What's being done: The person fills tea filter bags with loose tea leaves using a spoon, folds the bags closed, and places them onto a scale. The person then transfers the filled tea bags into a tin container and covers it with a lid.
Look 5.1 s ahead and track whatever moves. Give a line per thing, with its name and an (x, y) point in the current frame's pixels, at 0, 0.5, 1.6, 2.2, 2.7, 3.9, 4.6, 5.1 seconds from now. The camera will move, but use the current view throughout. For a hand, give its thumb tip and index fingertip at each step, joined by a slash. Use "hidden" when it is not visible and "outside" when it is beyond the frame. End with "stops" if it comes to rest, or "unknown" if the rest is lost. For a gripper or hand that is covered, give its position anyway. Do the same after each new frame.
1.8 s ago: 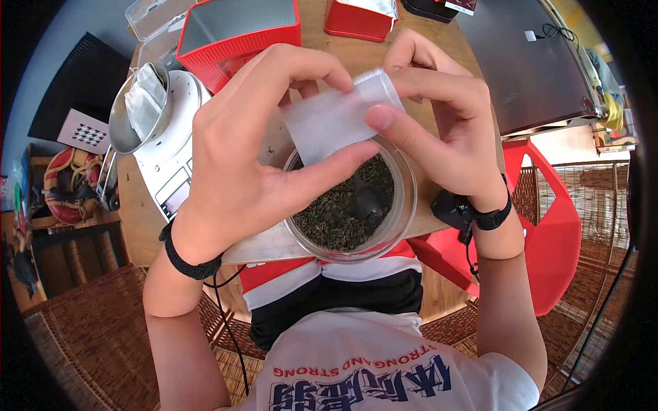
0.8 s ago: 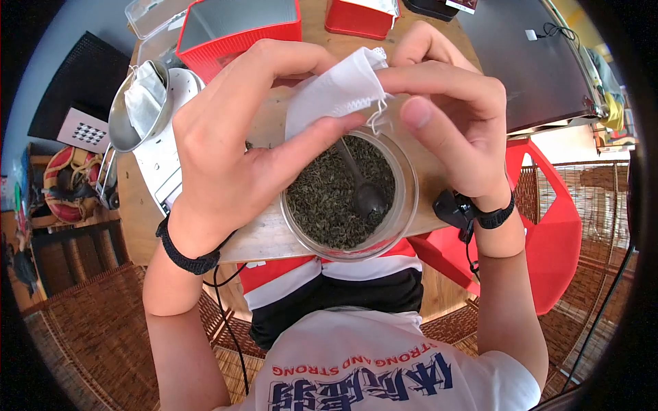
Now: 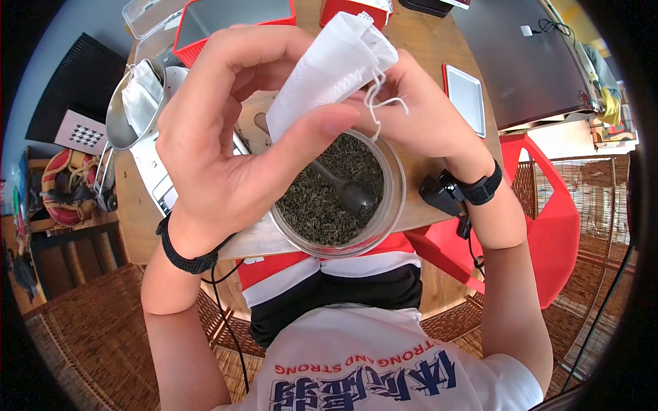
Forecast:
translucent brown plastic spoon: (337, 184) (349, 188) (383, 96) (373, 103) (380, 100) (356, 160) (343, 137) (347, 122)
clear round tub of loose tea leaves: (336, 192) (336, 192) (329, 161) (336, 160) stops
left hand: (342, 135)/(303, 43) (337, 126)/(282, 32) (316, 103)/(301, 40) (341, 91)/(334, 62) (340, 85)/(333, 60) unknown
right hand: (322, 112)/(309, 103) (307, 180)/(281, 135) (408, 73)/(398, 68) (400, 97)/(397, 95) (411, 80)/(408, 86) (372, 211)/(384, 170) (368, 131)/(381, 125) (370, 110)/(383, 111)

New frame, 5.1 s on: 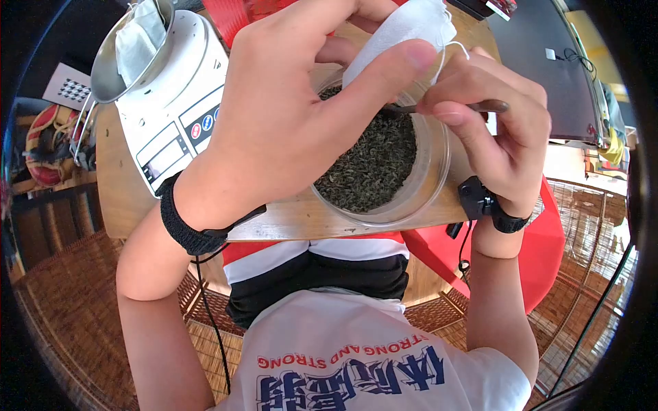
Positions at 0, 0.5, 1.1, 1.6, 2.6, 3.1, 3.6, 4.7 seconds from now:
white drawstring tea filter bag: (403, 31) (403, 31) (402, 30) (403, 33) (390, 36) (389, 28) (382, 36) hidden
translucent brown plastic spoon: (419, 109) (421, 102) (437, 100) (424, 109) (417, 114) (415, 110) (446, 130) (425, 129)
left hand: (406, 42)/(397, 26) (412, 45)/(402, 28) (410, 39)/(399, 22) (416, 39)/(406, 24) (418, 51)/(412, 33) (423, 48)/(408, 30) (412, 49)/(396, 29) unknown
right hand: (443, 102)/(446, 105) (450, 91)/(449, 96) (457, 99)/(456, 98) (455, 99)/(454, 102) (428, 109)/(439, 109) (431, 101)/(437, 103) (510, 120)/(481, 122) (439, 139)/(444, 132)

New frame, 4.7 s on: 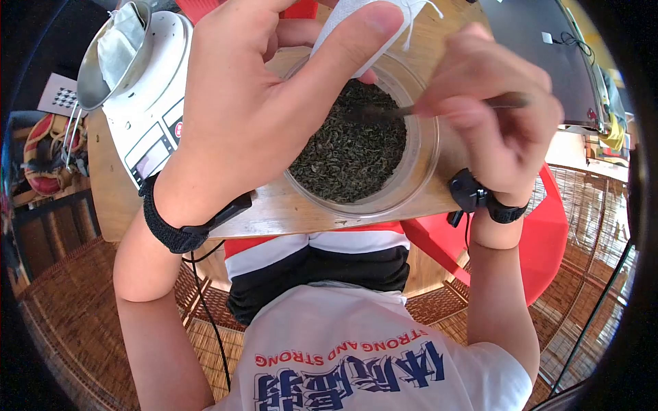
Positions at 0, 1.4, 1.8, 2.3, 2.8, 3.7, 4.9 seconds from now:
white drawstring tea filter bag: hidden (358, 10) (352, 13) (363, 4) (365, 3) (369, 2) (379, 62)
translucent brown plastic spoon: (409, 110) (416, 158) (368, 146) (371, 119) (387, 92) (400, 80) (444, 75)
right hand: (425, 120)/(431, 113) (462, 236)/(438, 175) (397, 215)/(395, 145) (408, 179)/(406, 120) (428, 154)/(421, 102) (408, 25)/(397, 58) outside/(460, 30)

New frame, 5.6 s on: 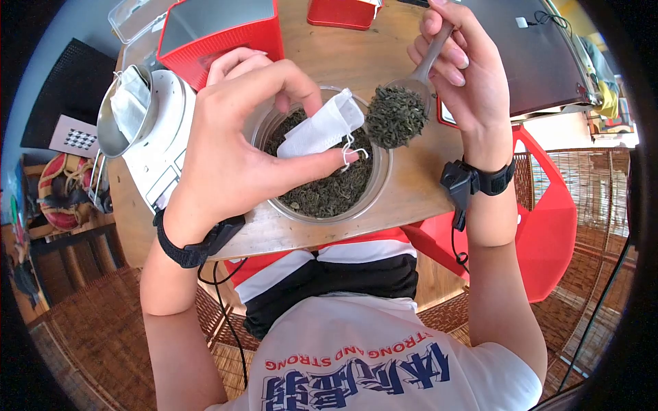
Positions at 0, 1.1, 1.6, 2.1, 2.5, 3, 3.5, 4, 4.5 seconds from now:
white drawstring tea filter bag: (323, 125) (333, 127) (323, 123) (308, 119) (310, 114) (307, 105) (317, 98) (318, 94) (321, 130)
translucent brown plastic spoon: (422, 74) (414, 92) (386, 97) (396, 89) (403, 88) (433, 84) (361, 105) (356, 114) (419, 82)
left hand: (324, 156)/(303, 115) (325, 155)/(311, 108) (325, 153)/(317, 101) (319, 135)/(313, 86) (316, 128)/(313, 78) (310, 120)/(308, 72) (323, 125)/(321, 70) (322, 124)/(321, 66) (322, 157)/(323, 104)
right hand: (441, 1)/(433, 33) (500, 42)/(466, 55) (430, 75)/(406, 81) (471, 83)/(417, 65) (545, 109)/(458, 64) (516, 37)/(479, 46) (369, 70)/(363, 84) (359, 45)/(355, 87) (446, 6)/(436, 39)

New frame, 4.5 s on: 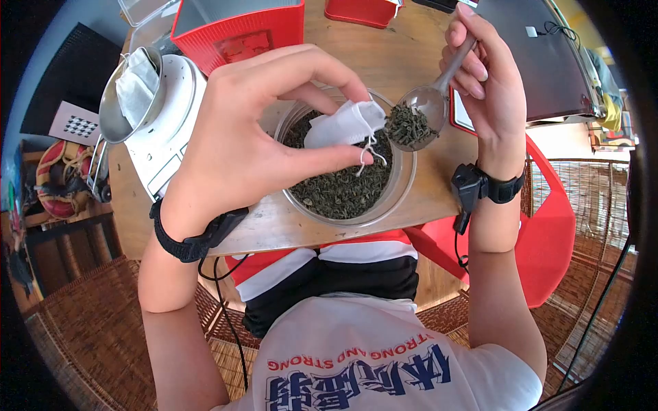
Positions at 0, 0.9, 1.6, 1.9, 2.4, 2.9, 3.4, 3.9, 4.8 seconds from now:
white drawstring tea filter bag: (344, 125) (354, 121) (344, 131) (345, 130) (346, 125) (337, 121) (341, 111) (342, 107) (315, 98)
translucent brown plastic spoon: (440, 85) (434, 94) (420, 96) (420, 96) (429, 87) (421, 77) (455, 94) (396, 124) (375, 110)
left hand: (343, 153)/(350, 99) (345, 136)/(346, 95) (303, 112)/(324, 101) (308, 109)/(324, 100) (317, 114)/(325, 101) (337, 114)/(336, 99) (321, 92)/(333, 80) (316, 77)/(320, 75) (340, 117)/(304, 74)
right hand: (470, 13)/(459, 45) (508, 52)/(468, 68) (505, 49)/(469, 67) (500, 50)/(463, 69) (503, 45)/(471, 55) (479, 34)/(455, 37) (529, 48)/(495, 65) (430, 71)/(420, 83) (386, 62)/(376, 101)

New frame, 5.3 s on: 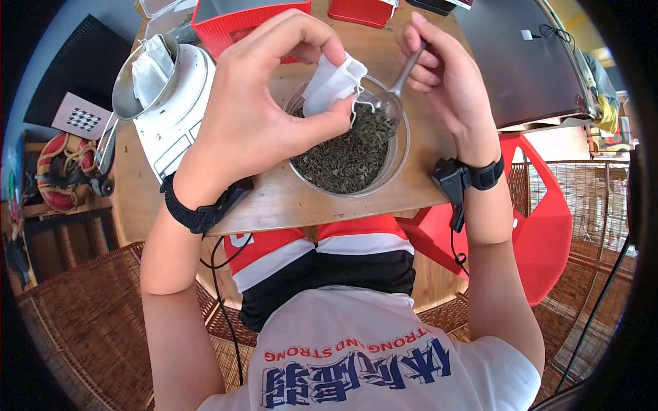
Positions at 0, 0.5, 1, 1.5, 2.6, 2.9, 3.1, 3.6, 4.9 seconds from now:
white drawstring tea filter bag: (332, 84) (339, 103) (334, 105) (336, 104) (348, 95) (347, 97) (345, 91) (349, 92) (347, 103)
translucent brown plastic spoon: (398, 84) (424, 68) (426, 78) (419, 87) (412, 78) (412, 77) (435, 67) (384, 99) (397, 111)
left hand: (336, 100)/(329, 63) (335, 120)/(334, 83) (331, 122)/(335, 83) (332, 122)/(335, 82) (328, 78)/(329, 66) (331, 77)/(332, 64) (326, 73)/(330, 63) (308, 68)/(318, 55) (357, 107)/(361, 60)
right hand: (419, 18)/(414, 50) (486, 16)/(470, 39) (497, 36)/(472, 58) (492, 57)/(462, 75) (506, 56)/(463, 73) (506, 48)/(469, 69) (524, 42)/(488, 62) (423, 53)/(404, 58) (387, 88)/(389, 80)

